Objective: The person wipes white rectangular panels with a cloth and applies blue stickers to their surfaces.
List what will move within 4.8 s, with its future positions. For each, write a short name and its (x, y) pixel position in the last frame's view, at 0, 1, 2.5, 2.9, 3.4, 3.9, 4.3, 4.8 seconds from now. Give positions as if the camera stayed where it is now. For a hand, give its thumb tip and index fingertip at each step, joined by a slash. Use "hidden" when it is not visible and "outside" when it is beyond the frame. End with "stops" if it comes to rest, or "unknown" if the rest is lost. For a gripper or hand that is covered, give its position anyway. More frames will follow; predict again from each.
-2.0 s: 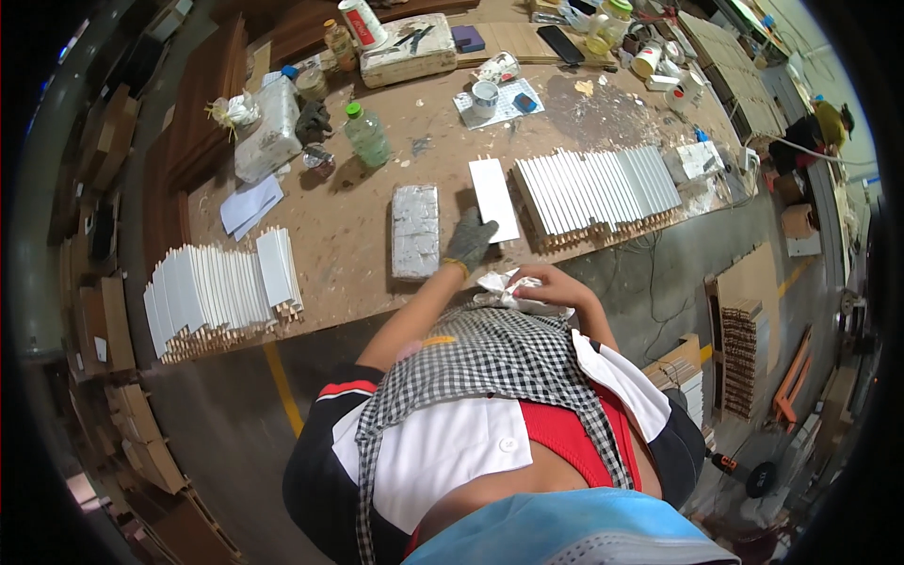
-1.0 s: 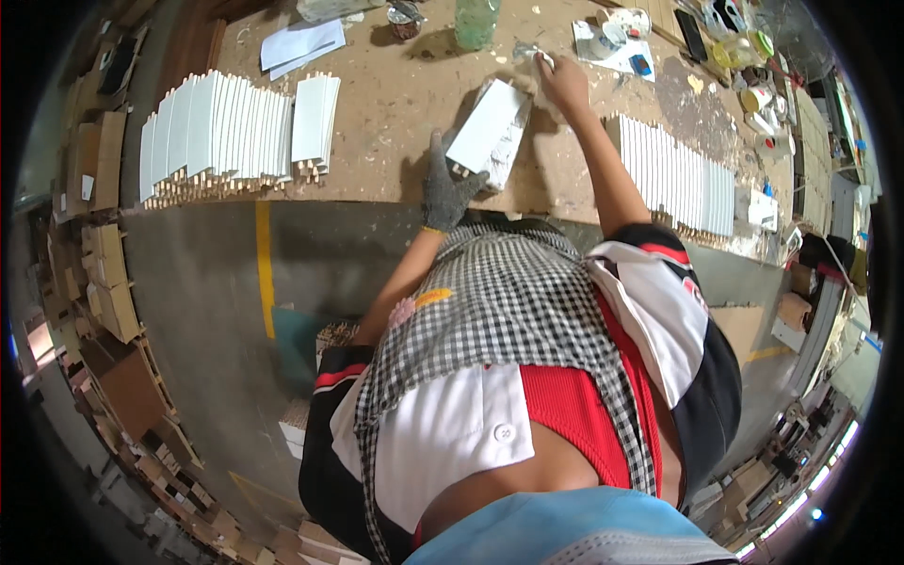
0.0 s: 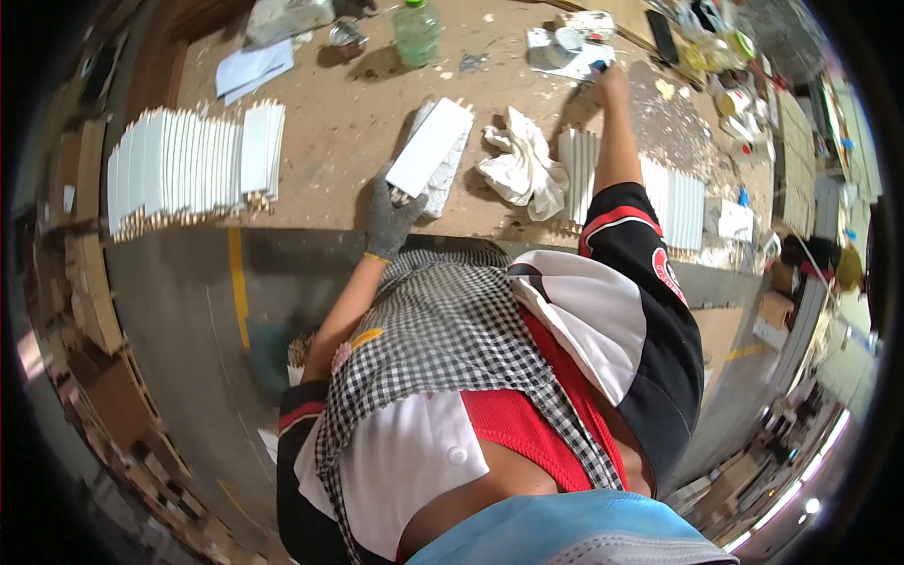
white cloth: (523, 164) (523, 164) (515, 166) (462, 130) (514, 189) (447, 128) (540, 137) (505, 134)
small blue block applicator: (599, 68) (440, 181) (597, 80) stops
left hand: (427, 196)/(396, 166) (432, 192)/(400, 160) (425, 195)/(392, 164) (427, 196)/(396, 160) (420, 175)/(403, 167) (405, 183)/(394, 170) (429, 205)/(429, 175) (438, 202)/(403, 156)
right hand: (596, 68)/(606, 68) (453, 190)/(451, 161) (508, 141)/(513, 132) (471, 141)/(478, 107) (534, 152)/(519, 159) (439, 126)/(437, 116) (567, 82)/(559, 90) (499, 101)/(508, 95)

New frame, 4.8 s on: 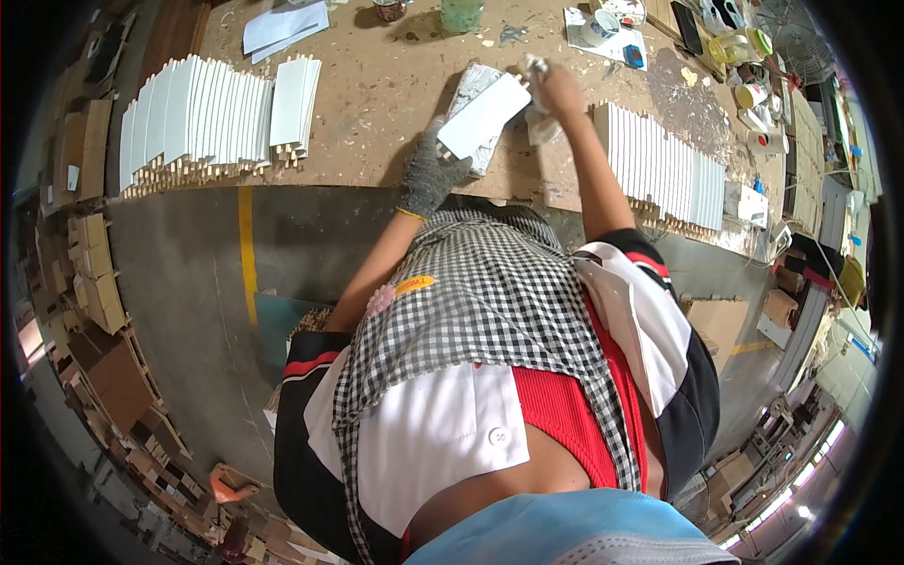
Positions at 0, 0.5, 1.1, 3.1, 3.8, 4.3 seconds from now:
bunch of white panels: (483, 116) (479, 113) (465, 107) (464, 107) (463, 105) hidden
white cloth: (538, 103) (540, 98) (542, 135) (542, 135) (535, 117) (476, 108)
small blue block applicator: (633, 55) (633, 55) (632, 56) (515, 65) (631, 51) (631, 51)
left hand: (473, 165)/(439, 119) (474, 164)/(431, 116) (451, 145)/(417, 110) (433, 128)/(415, 111) (455, 149)/(415, 122) (487, 147)/(445, 102)
right hand: (532, 71)/(540, 67) (534, 67)/(540, 73) (625, 59)/(638, 53) (522, 86)/(509, 58) (525, 128)/(538, 103) (457, 117)/(458, 90)

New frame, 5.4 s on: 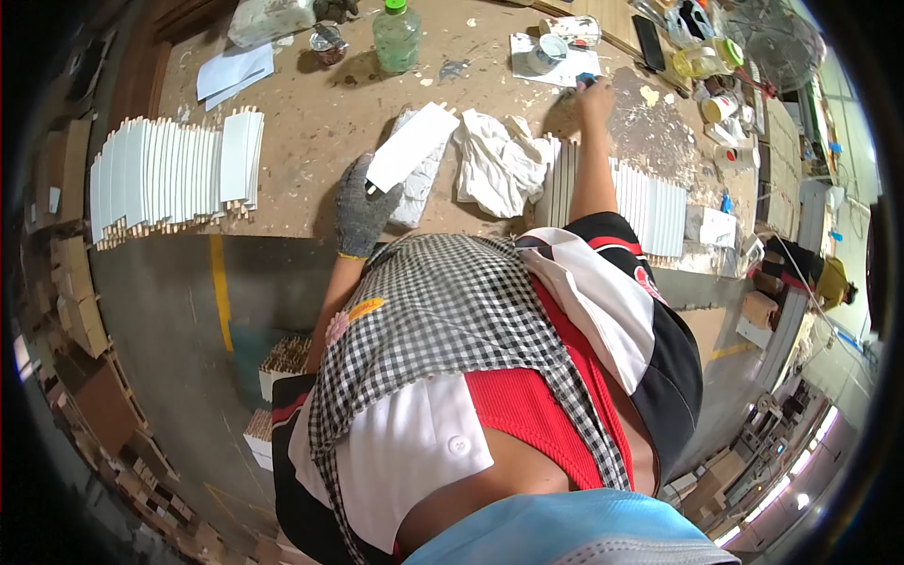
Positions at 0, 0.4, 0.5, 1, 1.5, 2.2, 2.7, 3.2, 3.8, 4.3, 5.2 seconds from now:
bunch of white panels: (412, 145) (412, 141) (412, 141) (411, 143) (419, 141) (410, 153) (431, 150) (427, 147) (415, 176) (276, 149) (254, 143)
white cloth: (501, 162) (501, 162) (501, 162) (501, 162) (501, 162) (477, 154) (476, 137) (401, 222) (428, 178) (482, 179) (478, 262)
small blue block applicator: (586, 81) (511, 94) (481, 112) (471, 115) (551, 91) (577, 83) stops
left hand: (399, 185)/(370, 156) (400, 186)/(370, 160) (402, 186)/(371, 158) (403, 186)/(374, 157) (404, 187)/(378, 157) (413, 206)/(363, 156) (436, 189)/(399, 139) (407, 198)/(386, 162) (429, 188)/(404, 152) (303, 176)/(266, 164) (268, 124)/(239, 109)
right hand: (579, 84)/(596, 83) (508, 109)/(515, 91) (479, 130)/(487, 105) (475, 127)/(480, 105) (545, 100)/(557, 91) (498, 156)/(497, 135) (493, 113)/(494, 118) (428, 224)/(412, 211) (447, 174)/(436, 152) (520, 130)/(511, 133) (503, 211)/(494, 210)

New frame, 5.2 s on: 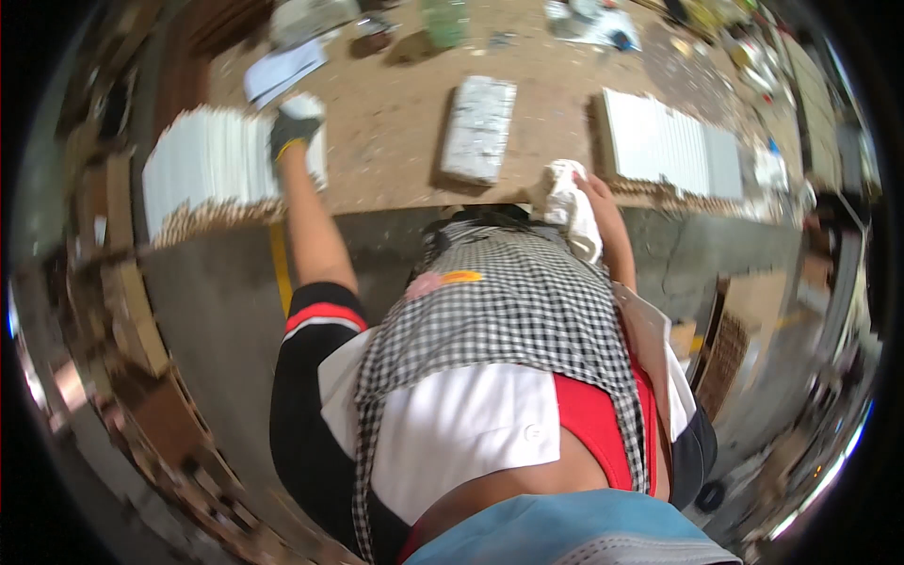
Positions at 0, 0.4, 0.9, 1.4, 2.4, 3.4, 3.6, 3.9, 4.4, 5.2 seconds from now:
bunch of white panels: (307, 134) (290, 145) stops
bunch of white panels: (609, 133) (609, 133) (570, 129) (474, 124) (484, 124) (484, 128) (492, 102) (470, 135) stops
white cloth: (569, 206) (608, 236) (602, 229) (588, 168) (539, 114) (586, 109) (477, 161) (518, 86) (567, 110) (588, 148)
small blue block applicator: (620, 40) (620, 40) (620, 40) (620, 40) (620, 40) (620, 40) (620, 40) (620, 40) (620, 40) (550, 76)
left hand: (318, 118)/(285, 107) (501, 78)/(477, 51) (576, 149)/(541, 124) (444, 142)/(430, 130) (485, 163)/(439, 127) (486, 184)/(478, 147) (476, 171)/(436, 140) (474, 176)/(412, 140) (461, 181)/(418, 156) (433, 166)/(442, 162)
right hand: (574, 175)/(563, 178) (620, 218)/(609, 209) (614, 207)/(599, 198) (599, 127)/(578, 125) (533, 88)/(549, 105) (608, 87)/(599, 89) (467, 188)/(468, 163) (505, 66)/(526, 83) (546, 93)/(567, 97) (550, 85)/(541, 63)

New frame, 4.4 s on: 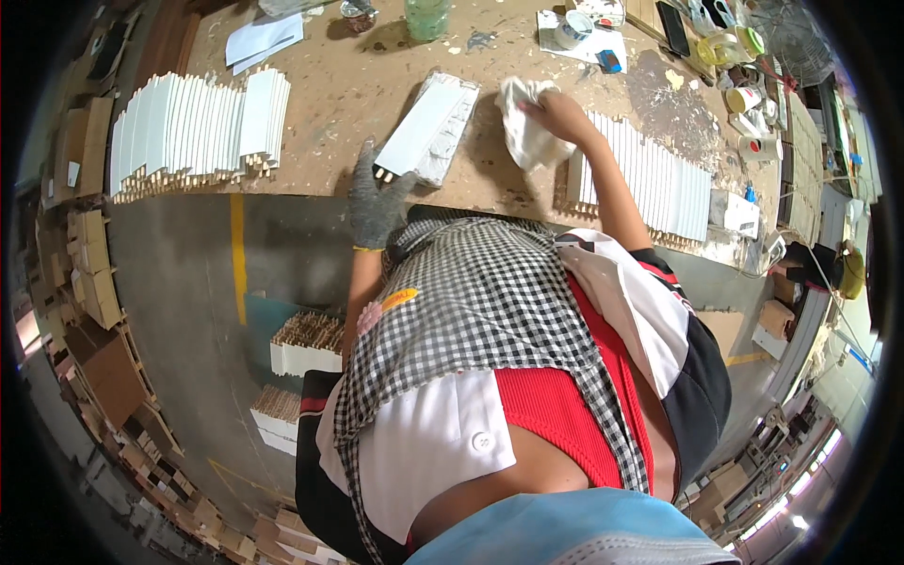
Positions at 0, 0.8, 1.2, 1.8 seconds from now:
white cloth: (531, 124) (539, 163) stops
small blue block applicator: (609, 61) (517, 87) (475, 109) (488, 96)
left hand: (411, 173)/(377, 143) (389, 155)/(400, 154) (390, 155)/(401, 154) (401, 157)/(405, 154)
right hand: (518, 105)/(541, 114) (523, 98)/(518, 75) (496, 116)/(476, 98) (499, 104)/(488, 83)

